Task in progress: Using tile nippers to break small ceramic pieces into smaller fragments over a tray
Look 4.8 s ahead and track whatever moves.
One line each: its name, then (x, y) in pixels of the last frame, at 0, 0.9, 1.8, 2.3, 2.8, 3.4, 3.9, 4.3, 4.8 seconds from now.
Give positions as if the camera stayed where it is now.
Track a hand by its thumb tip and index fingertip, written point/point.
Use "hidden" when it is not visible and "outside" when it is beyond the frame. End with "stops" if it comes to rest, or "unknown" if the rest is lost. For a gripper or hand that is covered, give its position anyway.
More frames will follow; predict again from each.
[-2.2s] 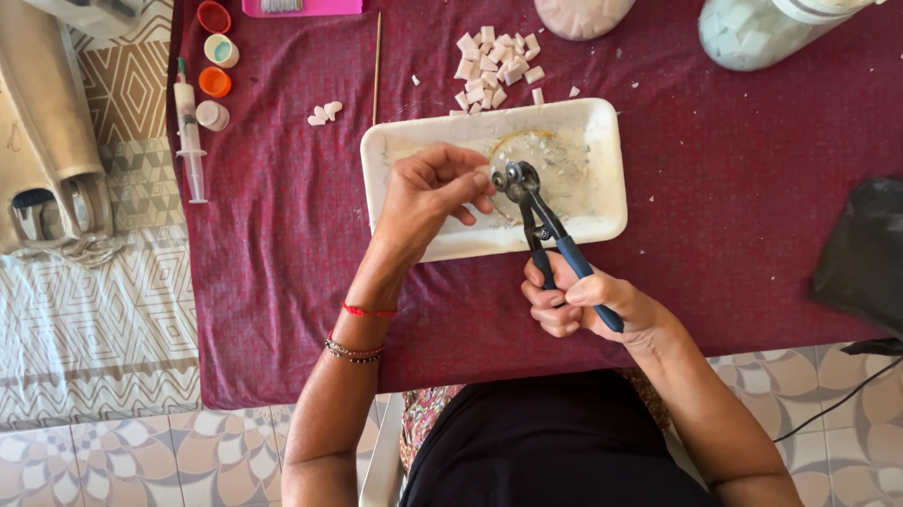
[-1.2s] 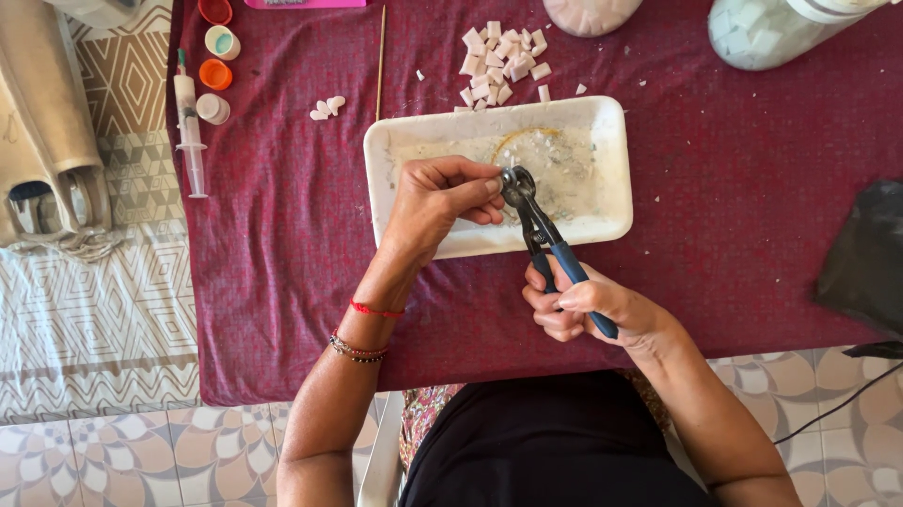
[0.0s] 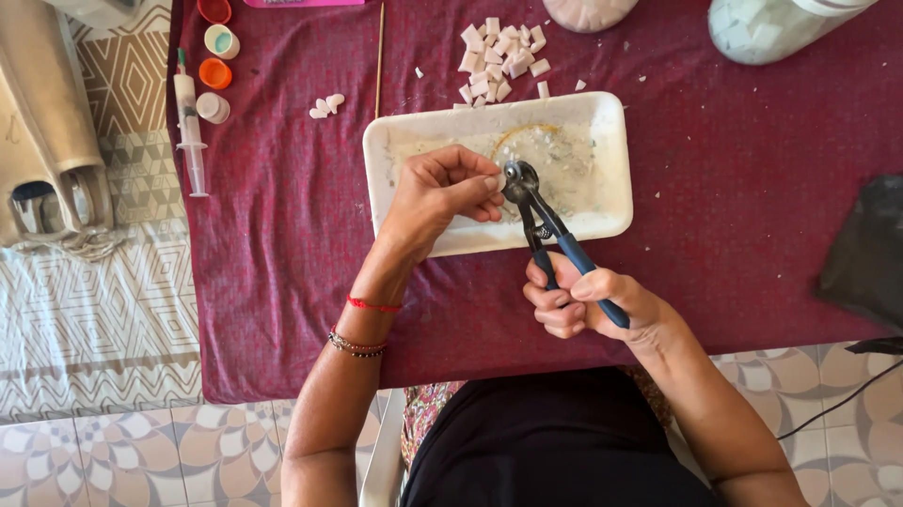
right hand: (576, 300)/(538, 282) (571, 305)/(535, 286) (591, 300)/(543, 282) (596, 305)/(543, 284) (589, 311)/(538, 284) (563, 315)/(529, 289) (555, 312)/(530, 290) (550, 310)/(531, 289) (548, 301)/(527, 285)

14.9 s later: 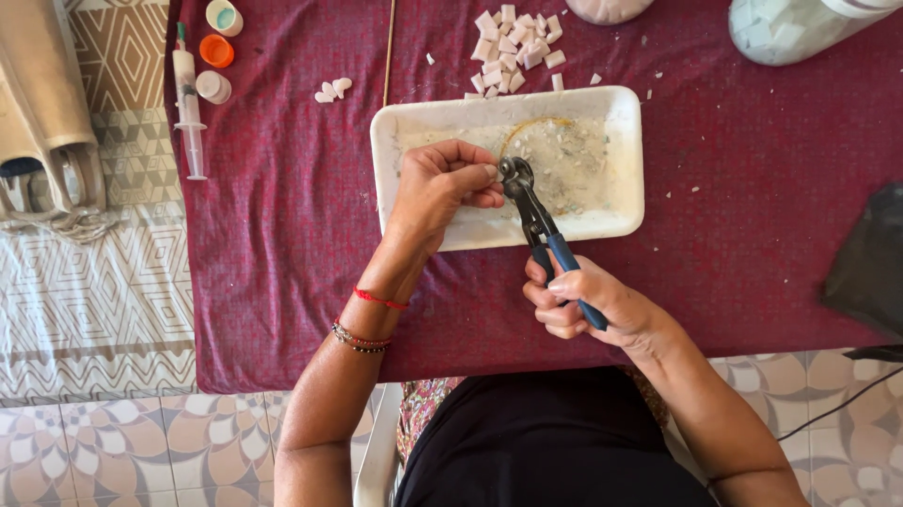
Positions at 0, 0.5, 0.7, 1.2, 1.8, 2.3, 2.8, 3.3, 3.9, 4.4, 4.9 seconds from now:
right hand: (550, 292)/(534, 279) (564, 295)/(529, 279) (565, 296)/(531, 280) (562, 295)/(536, 281) (567, 293)/(531, 279) (561, 294)/(535, 282) (562, 290)/(538, 278) (557, 285)/(534, 276) (583, 303)/(537, 287) (577, 300)/(536, 285) (558, 296)/(540, 283)

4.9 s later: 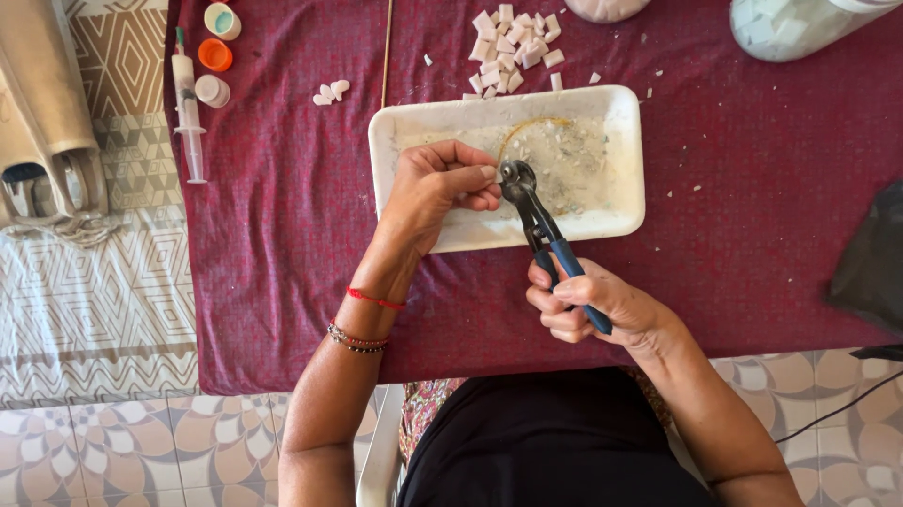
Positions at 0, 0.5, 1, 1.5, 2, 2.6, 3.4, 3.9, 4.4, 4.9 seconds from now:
blue-handled tile nippers: (543, 228) (552, 226) (548, 229) (547, 228) (544, 227) (548, 229) (543, 233) (560, 222) (571, 216) (570, 223)
small pale ceramic tile piece: (498, 176) (503, 172) (502, 174) (502, 174) (500, 172) (500, 177) (495, 182) (500, 166) (504, 142) (498, 145)
left hand: (492, 174)/(495, 166) (499, 176)/(493, 170) (499, 178)/(494, 174) (498, 177)/(493, 172) (498, 177)/(493, 172) (498, 180)/(491, 173) (488, 185)/(488, 174) (498, 172)/(503, 147) (477, 139)/(507, 126) (491, 139)/(498, 128)
right hand: (558, 298)/(540, 284) (582, 301)/(537, 283) (570, 301)/(536, 285) (564, 303)/(535, 286) (557, 299)/(534, 284) (580, 305)/(536, 287) (570, 310)/(539, 290) (592, 297)/(551, 281) (608, 292)/(550, 276) (595, 323)/(539, 291)

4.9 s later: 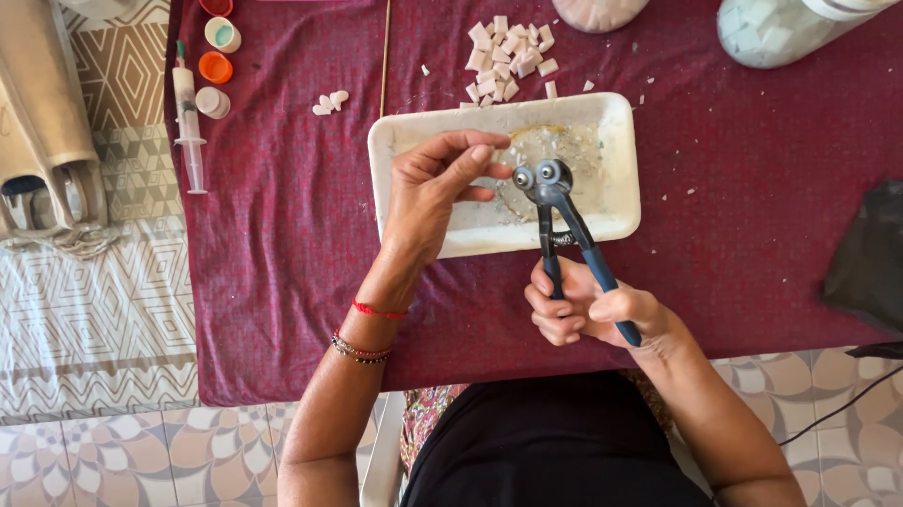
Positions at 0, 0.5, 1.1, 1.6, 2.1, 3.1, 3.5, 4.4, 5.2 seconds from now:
blue-handled tile nippers: (567, 228) (571, 181) (551, 209) stops
small pale ceramic tile piece: (495, 154) (473, 136) (491, 165) stops
left hand: (488, 148)/(495, 136) (469, 140)/(466, 126) (487, 164)/(487, 158) stops
right hand: (594, 326)/(538, 295) (611, 257)/(567, 249) (578, 280)/(545, 265) (572, 281)/(540, 266) (573, 280)/(547, 268) (579, 283)/(544, 270) (578, 282)/(547, 272) (587, 280)/(549, 270) (573, 285)/(548, 273)

